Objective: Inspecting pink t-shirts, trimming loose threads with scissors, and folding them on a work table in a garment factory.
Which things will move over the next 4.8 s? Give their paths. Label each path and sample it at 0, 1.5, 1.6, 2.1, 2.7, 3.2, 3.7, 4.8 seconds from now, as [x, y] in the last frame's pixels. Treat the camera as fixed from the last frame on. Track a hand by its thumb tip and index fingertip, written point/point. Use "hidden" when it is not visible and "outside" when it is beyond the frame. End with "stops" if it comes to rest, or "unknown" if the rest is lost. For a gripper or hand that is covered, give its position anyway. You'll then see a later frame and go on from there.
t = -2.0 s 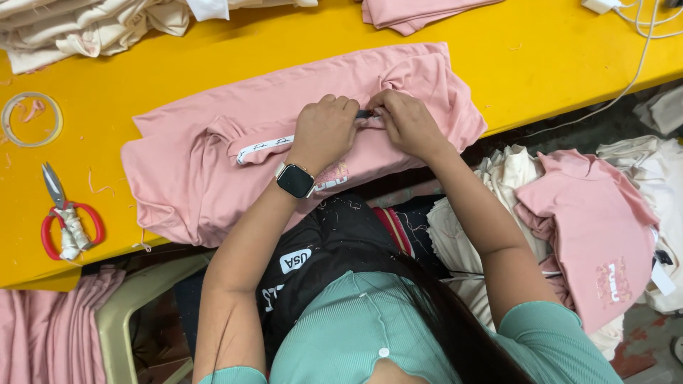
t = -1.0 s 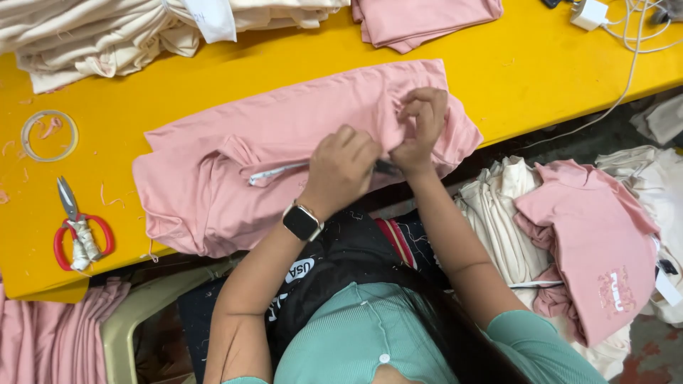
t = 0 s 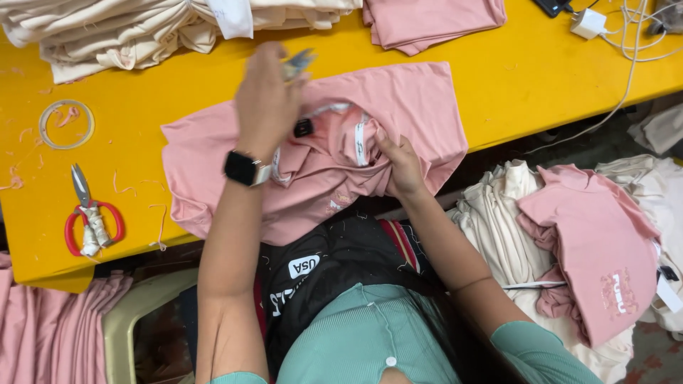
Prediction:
pink t-shirt: [315, 155] [313, 175] [318, 163] [315, 145] [307, 121] [312, 123] [330, 125] [327, 138]
black thread snips: [295, 66] [119, 180] stops
left hand: [294, 78]/[281, 62] [170, 184]/[164, 142] [169, 149]/[149, 107] [175, 132]/[167, 132] [155, 110]/[148, 113] [124, 103]/[117, 95] [266, 97]/[281, 94] [317, 191]/[312, 183]
right hand: [379, 134]/[368, 128] [456, 113]/[463, 129] [478, 78]/[477, 75] [282, 85]/[280, 55] [273, 61]/[266, 14] [235, 160]/[238, 90] [347, 178]/[328, 167] [338, 147]/[338, 142]

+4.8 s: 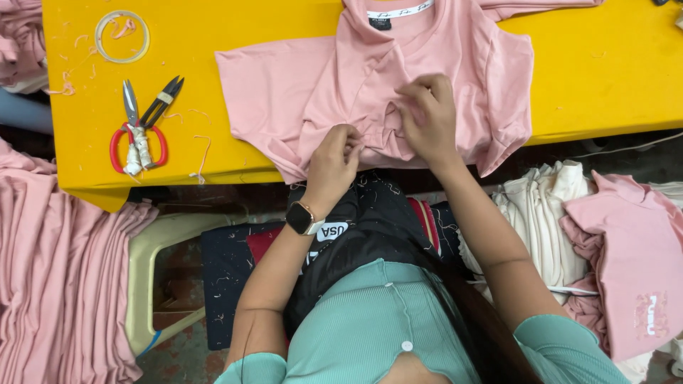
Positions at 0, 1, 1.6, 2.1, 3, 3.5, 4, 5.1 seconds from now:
black thread snips: [162, 101] [155, 86] [362, 132] [360, 133] [209, 100] [181, 120] stops
left hand: [361, 147]/[359, 137] [149, 110]/[147, 94] [365, 141]/[358, 123] [359, 143]/[351, 134] [216, 113]/[206, 101] [326, 156]/[333, 150] [368, 153]/[370, 141] [289, 143]/[283, 99]
right hand: [393, 104]/[394, 98] [386, 121]/[387, 119] [385, 127]/[382, 125] [387, 126]/[383, 124] [372, 127]/[376, 128] [414, 114]/[410, 121] [394, 141]/[388, 144] [465, 113]/[454, 102]

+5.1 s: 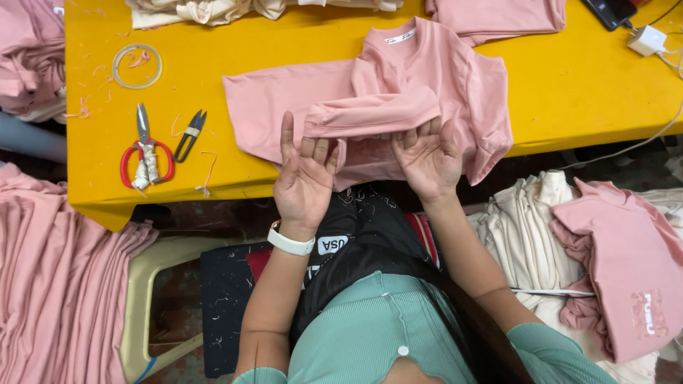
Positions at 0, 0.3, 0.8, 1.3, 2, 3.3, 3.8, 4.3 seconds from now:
pink t-shirt: [384, 107] [379, 106] [383, 112] [389, 108] [398, 115] [404, 107] [405, 97] [402, 96]
red-handled scissors: [146, 151] [146, 151] [146, 151] [146, 151] [146, 151] [242, 169] [350, 166] [358, 165]
left hand: [292, 153]/[286, 115] [305, 158]/[289, 121] [344, 184]/[326, 142] [331, 157]/[324, 119] [396, 142]/[398, 142] [261, 167]/[252, 148] [349, 189]/[344, 167] [355, 186]/[353, 166]
right hand: [450, 126]/[439, 115] [452, 127]/[431, 114] [474, 132]/[451, 131] [415, 152]/[387, 113] [392, 102]/[396, 102] [376, 134]/[377, 110] [388, 135]/[406, 100] [385, 139]/[402, 104]

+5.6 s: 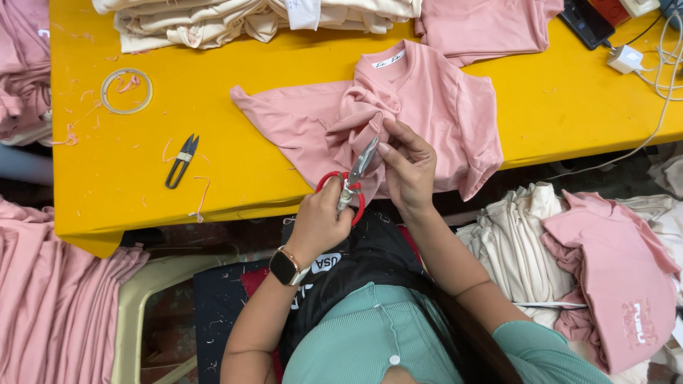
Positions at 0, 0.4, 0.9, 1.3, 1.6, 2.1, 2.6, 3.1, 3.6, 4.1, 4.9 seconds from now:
red-handled scissors: [348, 186] [346, 186] [350, 185] [346, 194] [343, 189] [342, 189] [343, 188] [343, 189] [342, 189] [343, 187] [186, 142]
left hand: [345, 209]/[344, 190] [342, 209]/[339, 186] [344, 209]/[344, 184] [341, 217]/[341, 190] [338, 211]/[338, 187] [338, 214]/[340, 187] [337, 214]/[339, 186] [339, 217]/[341, 189] [338, 216]/[338, 186] [336, 214]/[336, 184] [199, 161]/[182, 147]
right hand: [380, 148]/[390, 121] [378, 151]/[395, 115] [376, 152]/[393, 120] [377, 155]/[387, 119] [374, 154]/[392, 114] [368, 158]/[389, 115] [366, 158]/[387, 112] [366, 159]/[387, 114] [364, 162]/[384, 120] [362, 163]/[382, 121] [357, 158]/[375, 110]

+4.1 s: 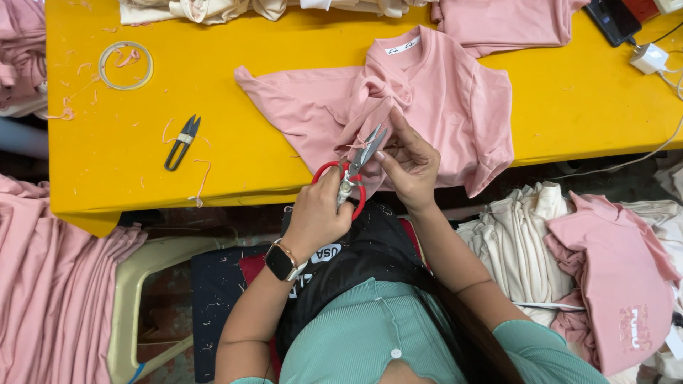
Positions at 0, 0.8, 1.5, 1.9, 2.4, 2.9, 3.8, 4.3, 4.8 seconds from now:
pink t-shirt: [397, 105] [397, 106] [355, 119] [341, 118] [374, 115] [382, 107] [364, 111] [348, 114] [354, 116]
red-handled scissors: [349, 177] [188, 121] [119, 134] stops
left hand: [342, 205]/[343, 174] [202, 143]/[184, 127] [148, 123]/[132, 111] [416, 29]/[395, 11] [405, 17]/outside [414, 28]/outside [442, 164]/[445, 129] [345, 119]/[340, 94] [341, 159]/[356, 144]
right hand: [372, 154]/[396, 110] [367, 148]/[389, 99] [477, 118]/[457, 96] [475, 75]/[474, 60] [510, 65]/[503, 28] [545, 76]/[546, 79] [527, 64]/[537, 65] [416, 117]/[409, 94] [374, 174]/[382, 161]

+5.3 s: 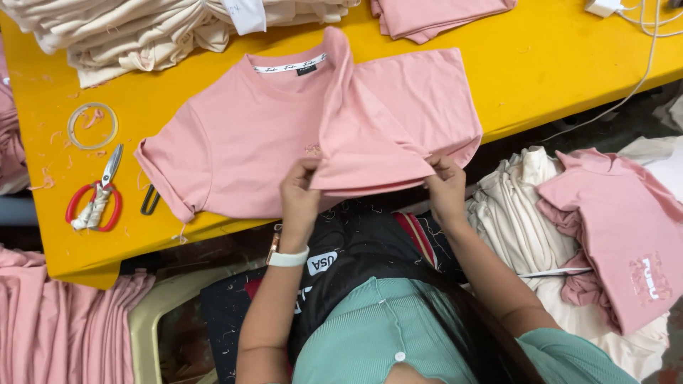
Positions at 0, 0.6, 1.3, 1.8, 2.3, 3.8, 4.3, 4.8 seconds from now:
pink t-shirt: [315, 130] [302, 137] [303, 139] [299, 140] [293, 138] stops
red-handled scissors: [100, 194] [100, 194] [100, 194] [100, 194] [98, 192] [346, 185] stops
left hand: [324, 165]/[320, 159] [268, 161]/[271, 127] [298, 181]/[300, 137] [303, 181]/[313, 164] [90, 213]/[78, 204] [346, 205]/[341, 182] [343, 210]/[339, 189] [345, 210]/[344, 188]
right hand: [419, 168]/[423, 164] [429, 130]/[420, 134] [447, 127]/[443, 147] [485, 130]/[457, 141] [343, 135]/[357, 69] [361, 159]/[377, 118] stops

